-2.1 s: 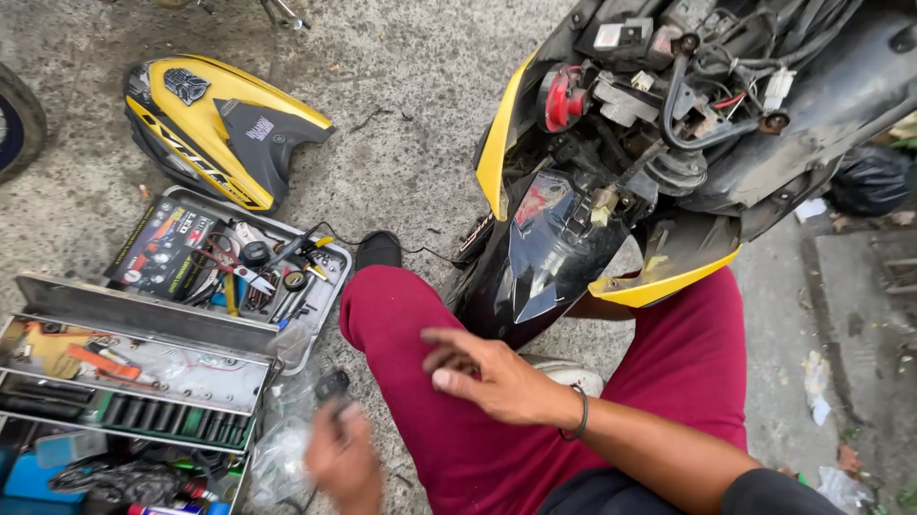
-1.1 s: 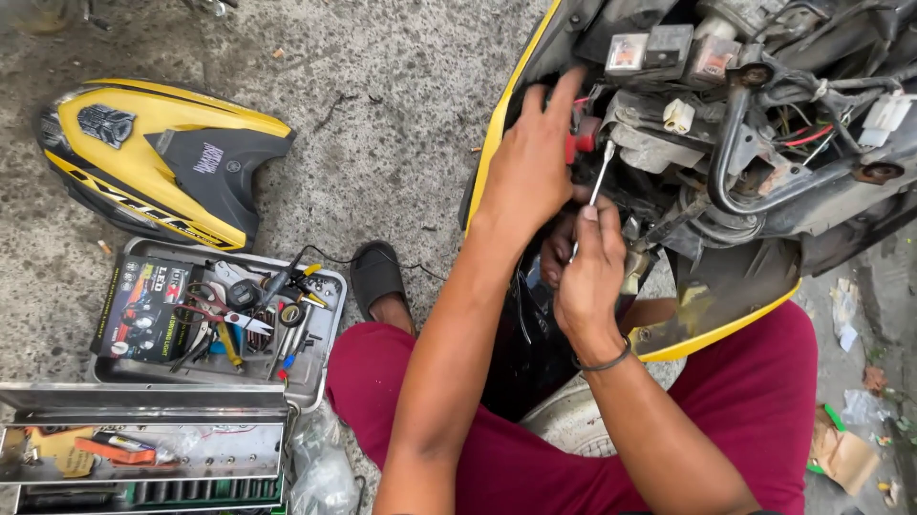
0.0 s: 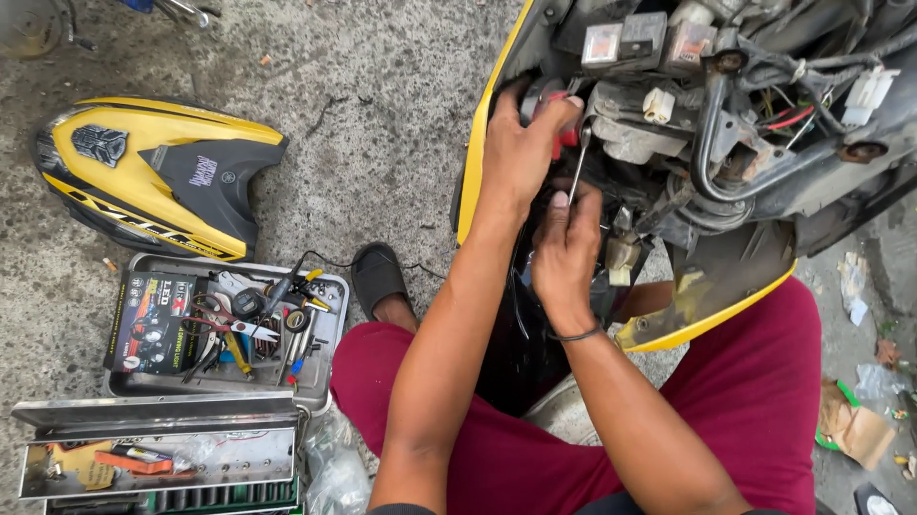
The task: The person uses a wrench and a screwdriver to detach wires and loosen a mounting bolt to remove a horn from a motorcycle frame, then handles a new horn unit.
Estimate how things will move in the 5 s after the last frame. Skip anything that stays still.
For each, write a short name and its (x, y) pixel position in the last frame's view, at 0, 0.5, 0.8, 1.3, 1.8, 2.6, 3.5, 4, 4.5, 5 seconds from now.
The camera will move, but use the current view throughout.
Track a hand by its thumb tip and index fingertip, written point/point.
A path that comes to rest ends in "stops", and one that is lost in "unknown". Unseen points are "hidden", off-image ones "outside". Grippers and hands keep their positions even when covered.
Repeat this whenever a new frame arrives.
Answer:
red and black horn: (553, 114) (548, 130) (550, 129) (551, 130) (551, 129) (550, 133) (554, 130) (557, 129) (556, 126) (552, 122)
left hand: (570, 103)/(545, 85) (516, 66)/(547, 56) (521, 68)/(538, 64) (524, 73)/(560, 105) (526, 74)/(564, 105) (530, 73)/(570, 103) (535, 73)/(565, 104) (538, 77)/(561, 102) (532, 80)/(555, 93) (534, 71)/(560, 94)
right hand: (564, 195)/(558, 188) (565, 198)/(561, 184) (568, 199)/(573, 185) (571, 200)/(576, 184) (574, 202)/(577, 192) (573, 192)/(572, 179) (565, 185)/(551, 202) stops

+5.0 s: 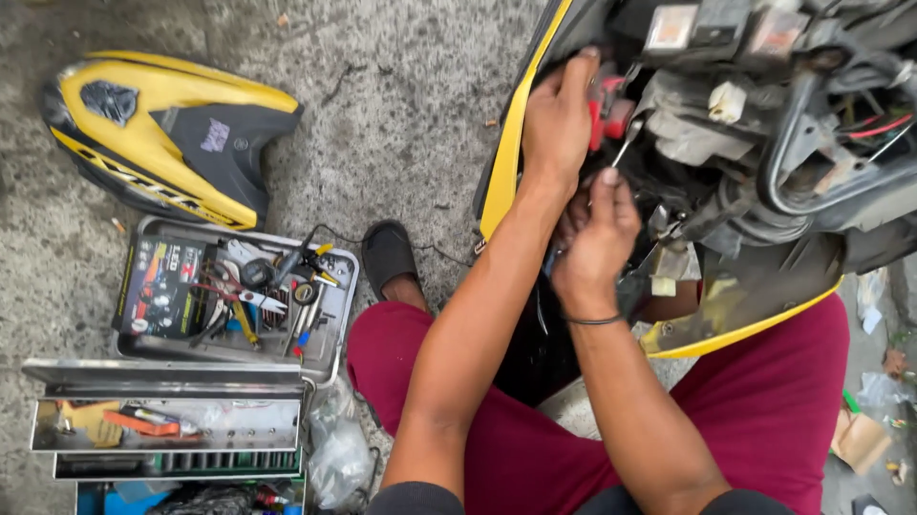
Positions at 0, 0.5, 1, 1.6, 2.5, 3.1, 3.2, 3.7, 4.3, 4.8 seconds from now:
silver combination wrench: (613, 167) (619, 170) (614, 204) (621, 201) (632, 175) (609, 197) (603, 197) (604, 193) (606, 177) (606, 358)
left hand: (586, 53)/(611, 79) (589, 99)/(593, 88) (580, 89)/(589, 80) (599, 58)/(626, 55) (606, 52)/(624, 91) (621, 55)/(618, 71) (632, 51)/(624, 64) (615, 47)/(608, 54) (604, 161)/(607, 157) (635, 146)/(638, 136)
right hand: (611, 173)/(590, 203) (609, 175)/(608, 202) (631, 182)/(591, 189) (632, 158)/(605, 189) (606, 209)/(616, 197) (580, 218)/(574, 202) (570, 221)/(563, 201) (592, 187)/(587, 177) (600, 181)/(589, 191) (599, 382)/(588, 378)

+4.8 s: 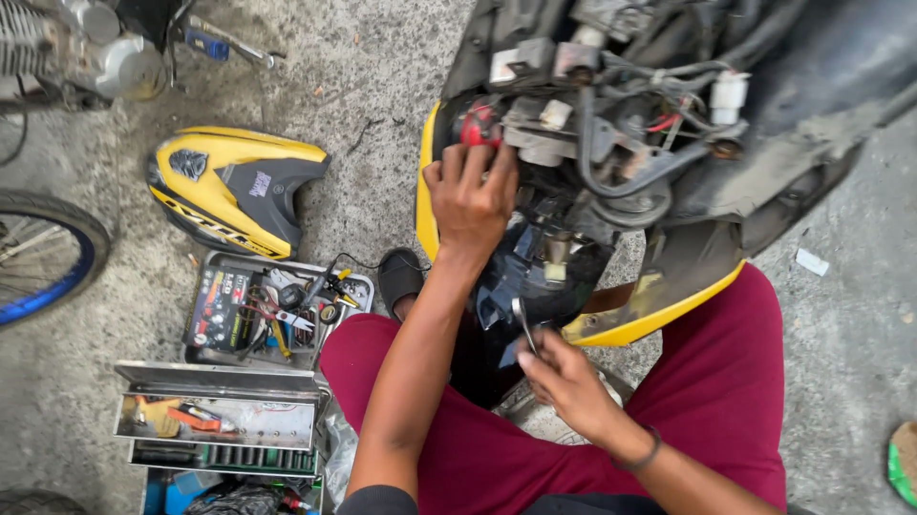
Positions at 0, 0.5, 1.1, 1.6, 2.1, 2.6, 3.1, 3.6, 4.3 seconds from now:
silver combination wrench: (530, 338) (657, 381) (653, 400) (599, 388) (649, 402) (667, 400) (666, 396) stops
left hand: (510, 151)/(509, 143) (510, 165)/(513, 167) (518, 152)/(510, 161) (519, 149)/(511, 152) (533, 164)/(503, 154) (461, 156)/(455, 156) (479, 158)/(466, 155) (516, 162)/(498, 169) (499, 167)/(497, 177)
right hand: (521, 358)/(516, 356) (643, 400)/(641, 396) (651, 407)/(635, 425) (591, 388)/(571, 401) (641, 394)/(620, 402) (659, 396)/(646, 406) (658, 391)/(645, 400) (652, 387)/(640, 401) (647, 390)/(632, 403)

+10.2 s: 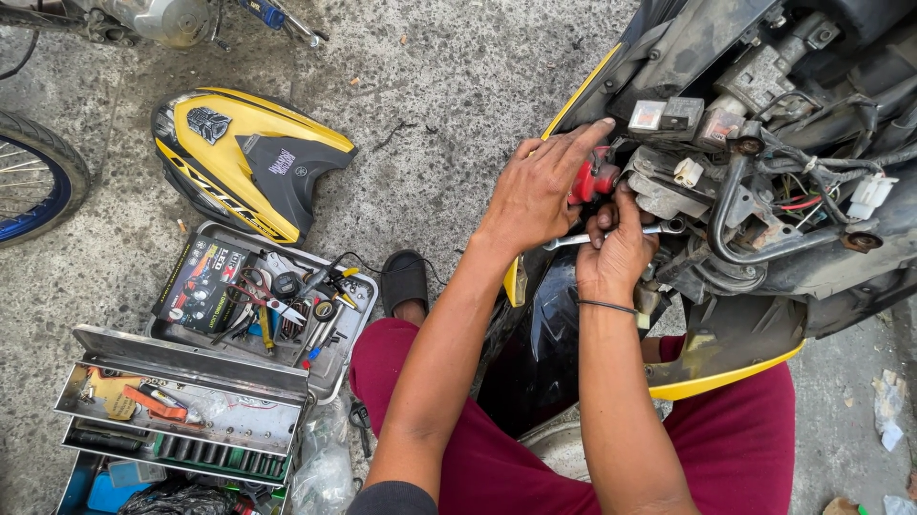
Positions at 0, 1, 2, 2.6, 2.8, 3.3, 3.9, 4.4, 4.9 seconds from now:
silver combination wrench: (613, 235) (581, 257) (598, 297) hidden hidden hidden hidden hidden hidden
red and black horn: (593, 177) (593, 172) (611, 207) (614, 230) (607, 227) (623, 234) (643, 242) stops
left hand: (572, 210)/(606, 121) (562, 217)/(601, 126) (563, 242)/(594, 184) (578, 177)/(575, 184) (565, 179)/(562, 181) (574, 172)/(570, 177) (597, 198)/(598, 202) (607, 200)/(603, 200) (600, 202)/(594, 199)
right hand: (619, 185)/(628, 204) (604, 215)/(588, 203) (595, 230)/(559, 258) (564, 229)/(571, 230) (576, 223)/(576, 230) (579, 218)/(592, 231) (596, 234)/(597, 225) (602, 237)/(599, 222) (603, 235)/(605, 230)

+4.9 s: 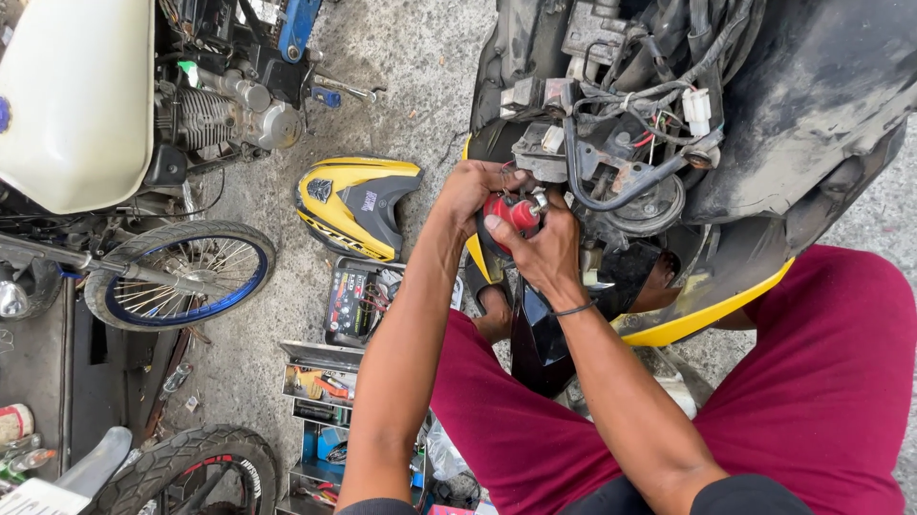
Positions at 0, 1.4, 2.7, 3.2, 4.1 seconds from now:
silver combination wrench: hidden (453, 287) (424, 270) (425, 268) (416, 275)
red and black horn: (510, 216) (413, 333) (387, 354) (387, 354) hidden
left hand: (526, 176)/(527, 173) (413, 326)/(410, 327) (409, 279)/(417, 269) (424, 292)/(424, 293) (426, 348)/(420, 350)
right hand: (484, 215)/(514, 204) (443, 297)/(427, 293) (418, 264)/(402, 248) (412, 260)/(408, 250) (410, 268)/(406, 260)

